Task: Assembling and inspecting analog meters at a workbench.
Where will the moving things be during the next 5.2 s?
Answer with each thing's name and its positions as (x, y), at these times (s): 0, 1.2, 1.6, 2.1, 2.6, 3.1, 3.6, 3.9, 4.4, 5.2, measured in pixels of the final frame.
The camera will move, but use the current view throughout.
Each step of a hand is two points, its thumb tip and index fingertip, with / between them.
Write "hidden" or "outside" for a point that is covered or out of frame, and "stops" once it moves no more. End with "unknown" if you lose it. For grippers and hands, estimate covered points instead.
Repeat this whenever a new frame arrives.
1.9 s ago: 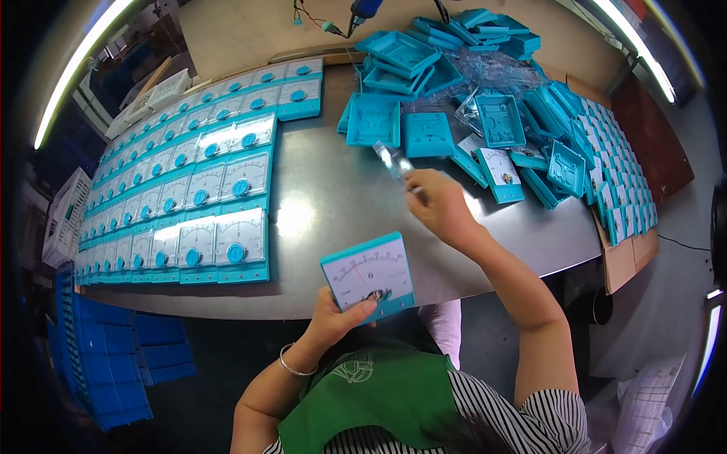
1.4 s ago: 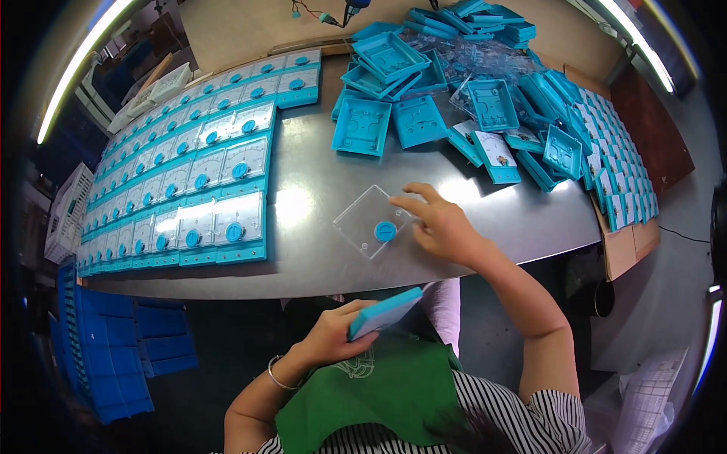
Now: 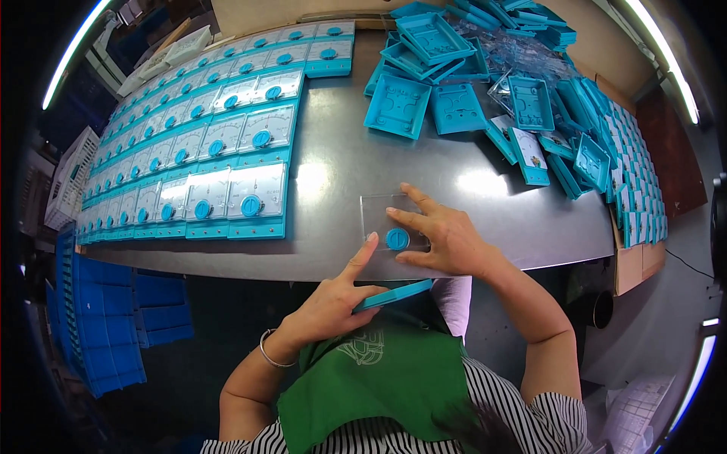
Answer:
teal analog meter with white dial: (395, 295) (392, 271) (392, 275) (397, 285) (392, 286) (394, 292) (392, 287) (400, 244) (354, 268) (380, 279)
clear meter cover with teal knob: (393, 222) (392, 246) (390, 256) (398, 273) (392, 277) (394, 282) (394, 278) (389, 247) (331, 266) (358, 276)
teal plastic back case: (398, 107) (398, 107) (398, 107) (398, 107) (398, 107) (398, 107) (398, 107) (398, 107) (402, 111) (423, 265)
left hand: (374, 313)/(386, 299) (342, 255)/(384, 254) (341, 259)/(388, 260) (351, 268)/(394, 270) (381, 313)/(390, 286) (382, 314)/(392, 291) (383, 314)/(391, 287) (394, 279)/(355, 215) (348, 291)/(331, 212) (386, 318)/(358, 226)
right hand: (407, 253)/(396, 213) (409, 277)/(400, 236) (408, 286)/(397, 248) (416, 303)/(405, 262) (406, 303)/(398, 291) (400, 314)/(394, 308) (421, 299)/(411, 292) (417, 283)/(430, 263) (410, 150)/(416, 139) (431, 307)/(438, 234)

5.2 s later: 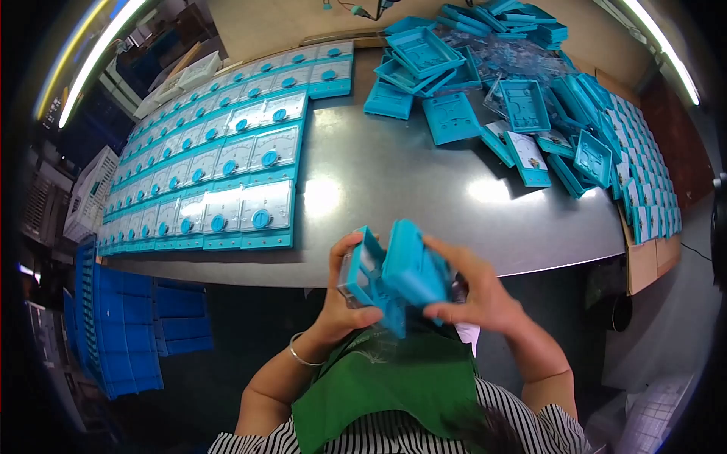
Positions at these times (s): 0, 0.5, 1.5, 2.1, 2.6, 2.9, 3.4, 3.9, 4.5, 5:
teal analog meter with white dial: (370, 279) (348, 273) (337, 121) stops
clear meter cover with teal knob: (349, 276) (333, 275) (339, 113) stops
teal plastic back case: (415, 268) (371, 272) (347, 144) (338, 146) stops
teal analog meter with white dial: (528, 159) (528, 159) (524, 156) (453, 225) (418, 270) (430, 284) (382, 230) (375, 235) (360, 257) (359, 268)
clear meter cover with teal knob: hidden hidden hidden hidden hidden hidden hidden (503, 96) (442, 225) (437, 220)
small black screwdriver: hidden hidden (560, 230) (521, 245) (438, 274) (451, 286) (505, 202) (511, 199) (518, 195) hidden
left hand: (380, 317)/(356, 234) (374, 317)/(346, 237) (329, 158)/(341, 113) (432, 230)/(442, 225) (412, 282)/(420, 272) (425, 302)/(428, 285) (374, 261)/(373, 244) (374, 267)/(372, 251) (359, 283)/(359, 266) (355, 289)/(358, 271)
right hand: (428, 310)/(432, 239) (382, 320)/(387, 250) (522, 187)/(529, 168) (448, 264)/(448, 242) (487, 214)/(476, 204) (480, 217)/(471, 208) (508, 133)/(497, 128) (511, 99)/(513, 94) (467, 202)/(450, 196) (454, 248)/(440, 214)

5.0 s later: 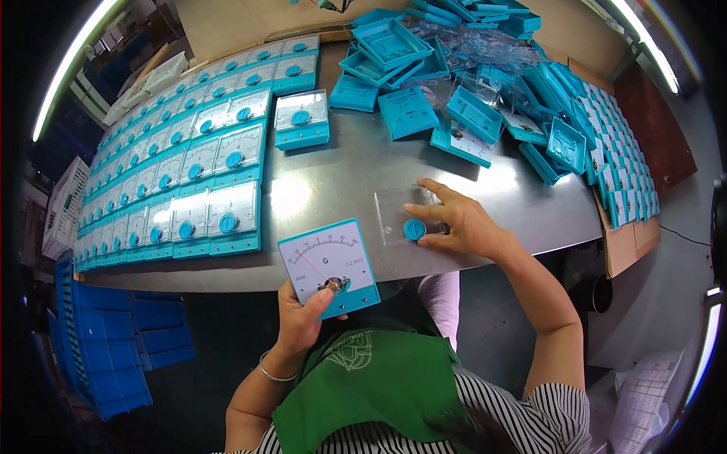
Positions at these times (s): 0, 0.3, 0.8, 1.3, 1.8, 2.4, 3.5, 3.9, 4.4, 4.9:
teal analog meter with white dial: (329, 269) (333, 267) (376, 282) (383, 289) (374, 285) (374, 289) (373, 295) (379, 297) (368, 286) (317, 248)
clear meter cover with teal knob: (408, 215) (409, 216) (373, 259) (380, 270) (372, 270) (374, 280) (374, 286) (379, 288) (367, 277) (296, 252)
left hand: (327, 291)/(329, 272) (331, 289)/(334, 270) (326, 270)/(369, 265) (333, 278)/(376, 273) (330, 278)/(372, 270) (366, 307)/(373, 282) (359, 319)/(375, 293) (365, 321)/(380, 294) (359, 312)/(369, 280) (329, 260)/(287, 199)
right hand: (427, 243)/(411, 209) (428, 244)/(412, 211) (393, 287)/(379, 246) (398, 296)/(381, 260) (400, 302)/(381, 264) (391, 311)/(384, 256) (385, 317)/(380, 312) (389, 320)/(385, 314) (411, 295)/(404, 295) (369, 223)/(384, 194)

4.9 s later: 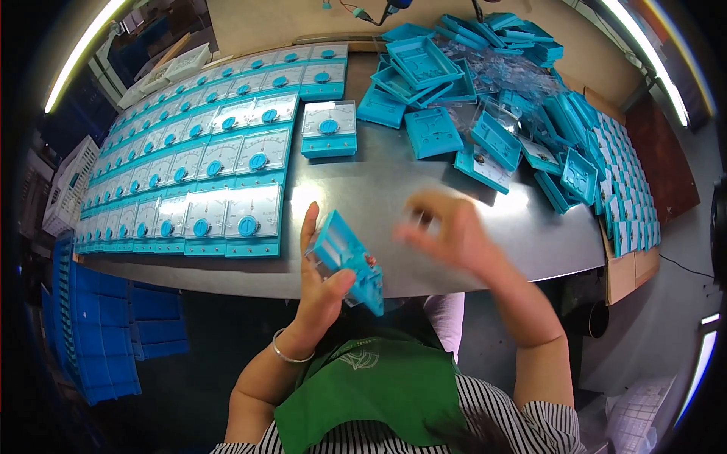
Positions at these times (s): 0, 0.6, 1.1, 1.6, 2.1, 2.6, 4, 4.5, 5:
teal analog meter with white dial: (329, 127) (329, 127) (329, 127) (329, 127) (322, 122) (323, 105) stops
clear meter cover with teal knob: (329, 120) (329, 120) (329, 120) (329, 120) (323, 116) (322, 103) stops
teal analog meter with white dial: (348, 261) (345, 289) (359, 285) (373, 236) (327, 181) (315, 151) stops
clear meter cover with teal knob: (325, 263) (321, 287) (345, 291) (367, 242) (327, 173) (315, 145) stops
teal plastic back case: (433, 133) (419, 229) (387, 290) (390, 235) (351, 204) hidden hidden hidden hidden
teal analog meter with white dial: (483, 170) (483, 170) (483, 170) (483, 170) (483, 170) (476, 166) (392, 279) (400, 292) (376, 284)
clear meter cover with teal knob: hidden hidden hidden hidden hidden hidden (512, 161) (506, 174) (443, 232)
small black screwdriver: hidden hidden hidden hidden (392, 187) (523, 220) (423, 269) (534, 232) hidden
left hand: (358, 274)/(313, 208) (344, 311)/(328, 233) (384, 326)/(352, 240) (395, 278)/(381, 215) (330, 227)/(351, 188) (359, 215)/(374, 173) (392, 302)/(393, 284) (392, 306)/(394, 290) (370, 302)/(373, 285)
right hand: (395, 239)/(411, 211) (429, 267)/(425, 212) (400, 346)/(403, 273) (397, 265)/(394, 220) (349, 135)/(353, 130) (476, 187)/(477, 183) (446, 187)/(431, 180) (492, 184)/(493, 183) (415, 198)/(413, 184)

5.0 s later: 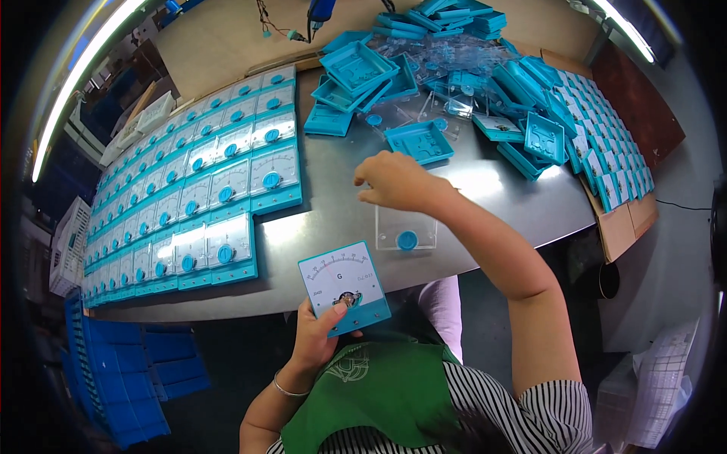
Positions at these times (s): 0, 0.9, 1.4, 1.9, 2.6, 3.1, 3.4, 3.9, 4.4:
teal analog meter with white dial: (344, 288) (358, 287) (364, 290) (358, 294) (371, 307) (367, 303) (350, 279) (328, 292) (355, 315)
clear meter cover with teal knob: (406, 227) (363, 258) (362, 276) (357, 285) (371, 298) (368, 294) (351, 272) (304, 296) (316, 295)
teal plastic back case: (419, 143) (419, 143) (419, 143) (419, 143) (419, 143) (419, 143) (419, 143) (419, 143) (428, 221)
left hand: (342, 306)/(345, 290) (322, 284)/(356, 277) (319, 286)/(362, 278) (322, 294)/(363, 283) (367, 330)/(375, 304) (364, 327)/(373, 302) (356, 311)/(346, 275) (338, 319)/(299, 241) (319, 311)/(348, 262)
right hand: (370, 200)/(368, 187) (390, 284)/(372, 250) (382, 297)/(366, 268) (384, 312)/(361, 282) (385, 325)/(377, 316) (384, 322)/(376, 313) (385, 304)/(383, 289) (400, 222)/(398, 197) (429, 197)/(421, 182)

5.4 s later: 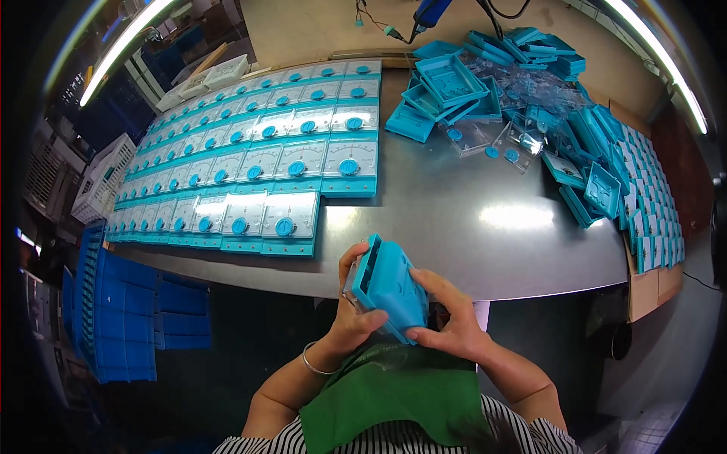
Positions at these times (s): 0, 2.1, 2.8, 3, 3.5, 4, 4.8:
teal analog meter with white dial: (367, 284) (346, 219) stops
clear meter cover with teal knob: (351, 285) (347, 212) stops
stack of teal back cases: (446, 86) (526, 124) (529, 153) (514, 147) (529, 162) stops
teal analog meter with white dial: (563, 169) (563, 169) (563, 169) (563, 169) (563, 169) (573, 173) (525, 248)
left hand: (390, 320)/(364, 243) (329, 322)/(328, 303) (301, 332)/(302, 326) (328, 328)/(330, 323) (371, 325)/(371, 318) (511, 318)/(515, 308) (507, 258)/(509, 250)
right hand: (409, 337)/(416, 272) (488, 147)/(482, 122) (493, 186)/(486, 150) (482, 189)/(474, 153) (548, 222)/(551, 198) (556, 183)/(555, 180) (596, 204)/(590, 195)

